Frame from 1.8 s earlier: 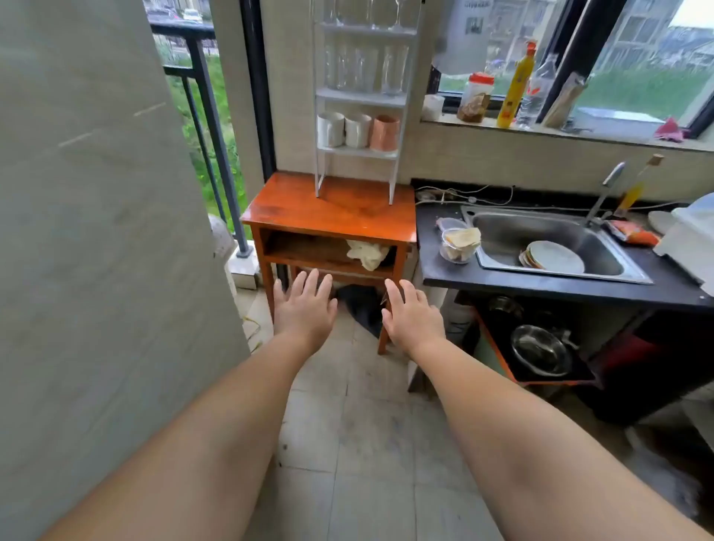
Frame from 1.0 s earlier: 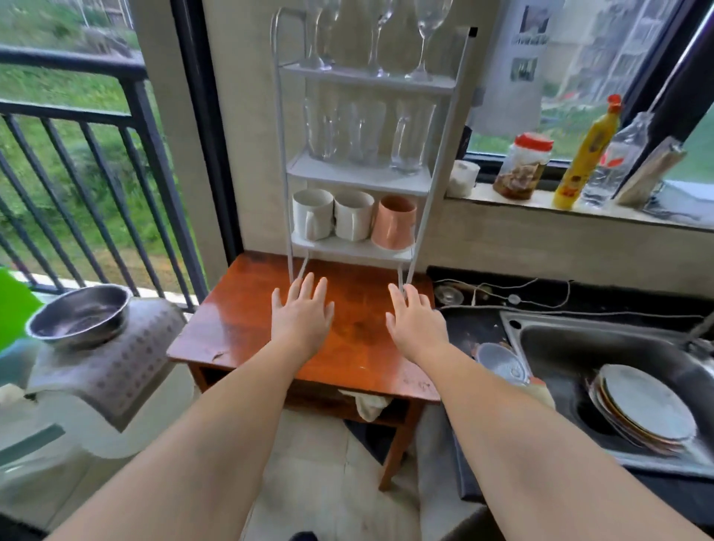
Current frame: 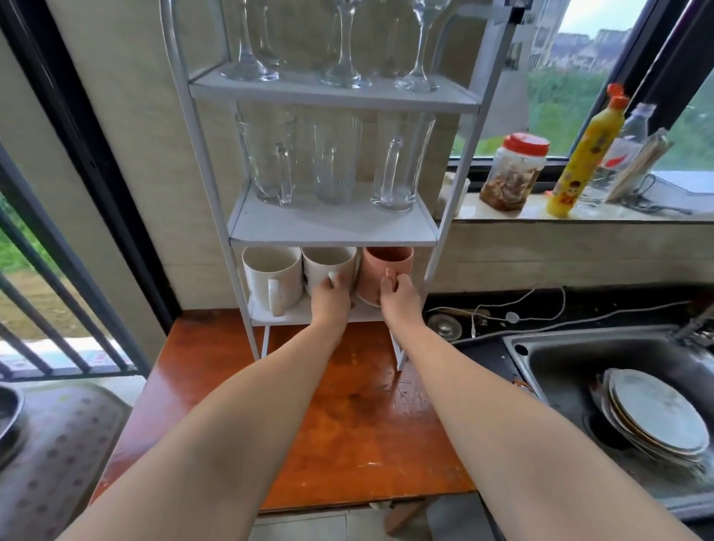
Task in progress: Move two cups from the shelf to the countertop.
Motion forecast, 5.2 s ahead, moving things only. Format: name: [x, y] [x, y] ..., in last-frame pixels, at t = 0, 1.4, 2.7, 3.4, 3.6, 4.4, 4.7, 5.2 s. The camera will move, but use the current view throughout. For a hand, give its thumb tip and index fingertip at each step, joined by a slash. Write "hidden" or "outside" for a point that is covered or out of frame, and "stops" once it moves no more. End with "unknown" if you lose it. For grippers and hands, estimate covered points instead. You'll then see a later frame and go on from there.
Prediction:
pink mug: [384, 271] outside hidden hidden hidden hidden hidden hidden
white mug: [329, 268] outside hidden hidden hidden hidden hidden hidden
left hand: [336, 276]/[354, 284] outside unknown
right hand: [388, 275]/[385, 284] outside unknown

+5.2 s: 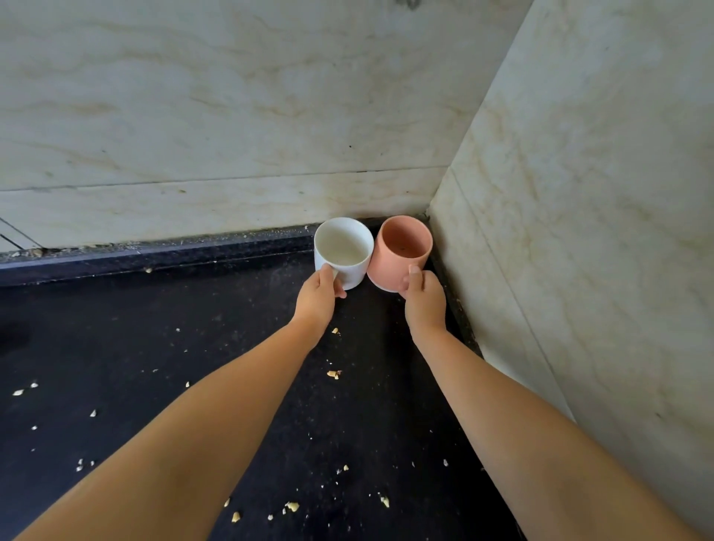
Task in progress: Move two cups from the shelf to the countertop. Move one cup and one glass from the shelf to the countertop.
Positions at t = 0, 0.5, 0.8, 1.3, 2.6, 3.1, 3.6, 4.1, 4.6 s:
left hand: [326, 267]/[343, 287] [309, 258]/[300, 244] [153, 346]/[136, 300] unknown
right hand: [414, 266]/[403, 281] [388, 256]/[392, 229] [239, 320]/[226, 271] outside unknown

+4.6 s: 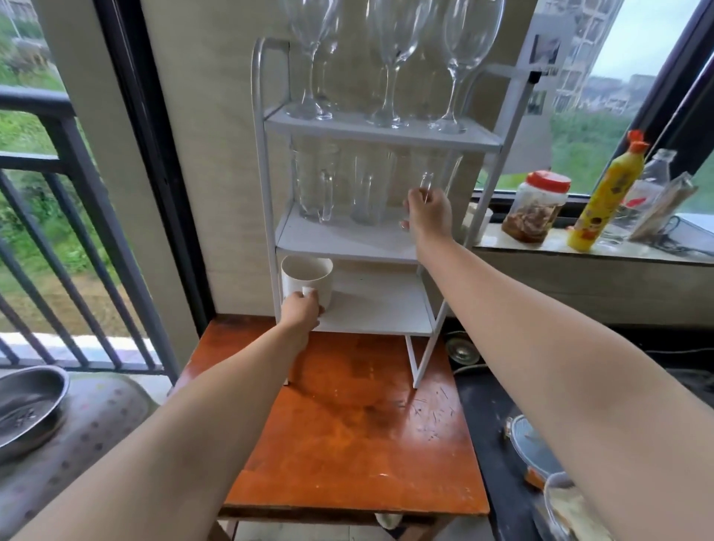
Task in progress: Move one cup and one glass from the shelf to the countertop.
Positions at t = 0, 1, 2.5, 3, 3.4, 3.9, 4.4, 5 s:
white mug: [307, 280] [315, 373] hidden hidden hidden hidden hidden hidden
tall clear glass mug: [433, 185] [477, 319] hidden hidden hidden hidden hidden hidden
left hand: [308, 292]/[316, 301] [307, 385]/[312, 378] unknown
right hand: [413, 194]/[408, 197] [462, 301]/[464, 338] unknown

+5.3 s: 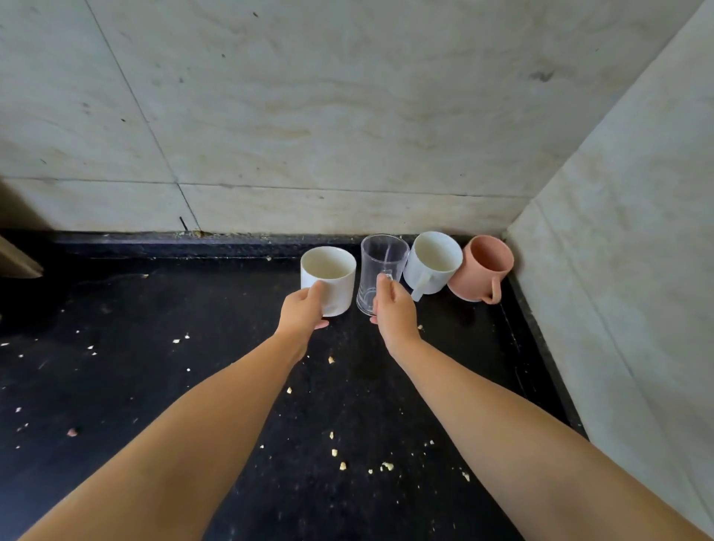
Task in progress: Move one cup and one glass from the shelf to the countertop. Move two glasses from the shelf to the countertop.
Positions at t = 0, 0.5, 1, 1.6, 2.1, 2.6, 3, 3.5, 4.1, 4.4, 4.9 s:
white mug: [328, 280] [330, 262] [331, 269] stops
tall clear glass mug: [380, 273] [387, 252] stops
left hand: [318, 286]/[326, 297] [321, 279]/[329, 294] [306, 282]/[293, 283] [62, 470]/[32, 422] unknown
right hand: [382, 274]/[370, 294] [380, 267]/[366, 280] [380, 275]/[387, 277] [154, 438]/[137, 389] unknown

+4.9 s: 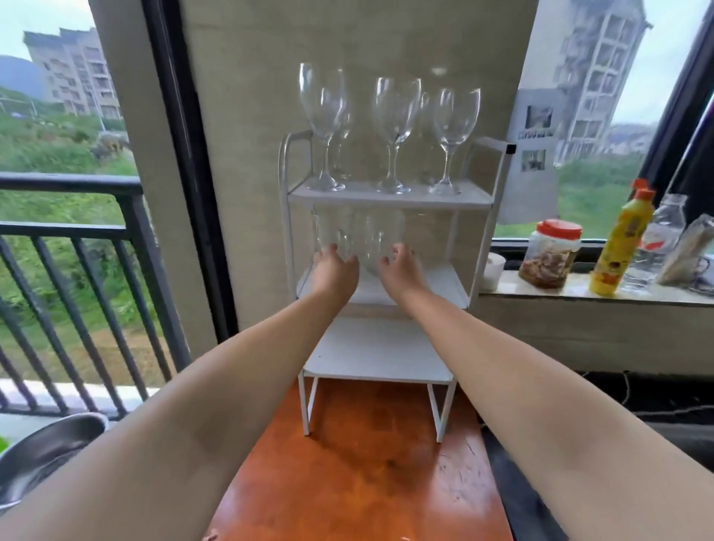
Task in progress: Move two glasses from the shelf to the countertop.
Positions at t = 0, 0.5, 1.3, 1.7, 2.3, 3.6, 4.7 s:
dimpled clear glass mug: [332, 233] [334, 231] [359, 296] [411, 414] outside hidden hidden
ribbed clear glass mug: [383, 236] [381, 234] [427, 295] [508, 431] outside hidden hidden
left hand: [350, 254]/[335, 247] [347, 238]/[355, 249] [351, 289]/[357, 311] [401, 401]/[416, 439] outside unknown
right hand: [382, 257]/[393, 248] [372, 240]/[367, 247] [440, 278]/[447, 301] [526, 409]/[551, 449] outside unknown

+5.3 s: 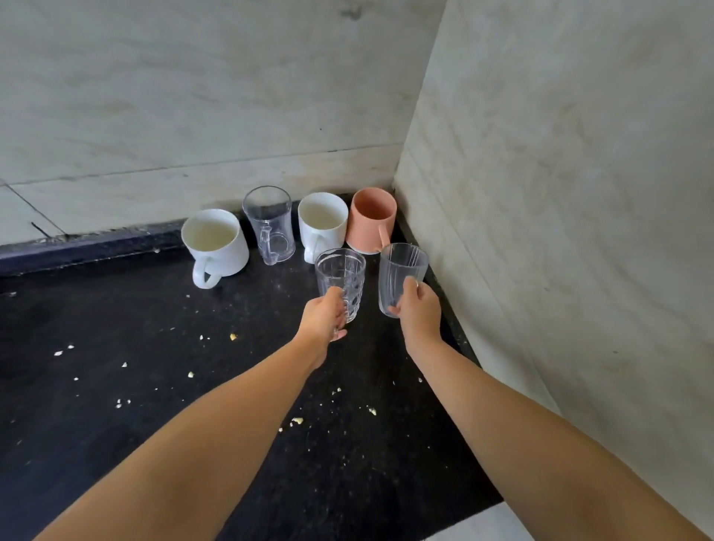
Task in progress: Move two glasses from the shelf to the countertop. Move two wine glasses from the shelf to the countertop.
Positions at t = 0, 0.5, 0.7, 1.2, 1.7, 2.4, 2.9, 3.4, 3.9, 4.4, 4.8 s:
dimpled clear glass mug: [340, 283] [347, 264] [347, 264] [351, 273] [351, 273] hidden hidden hidden hidden hidden hidden
ribbed clear glass mug: [400, 278] [401, 261] [401, 261] [404, 268] [404, 268] hidden hidden hidden hidden hidden hidden
left hand: [343, 299]/[336, 309] [352, 291]/[356, 302] [350, 288]/[360, 302] [297, 336]/[296, 331] [78, 538]/[64, 512] unknown
right hand: [411, 279]/[402, 294] [405, 279]/[390, 285] [402, 278]/[392, 291] [358, 325]/[362, 334] [207, 427]/[180, 396] unknown

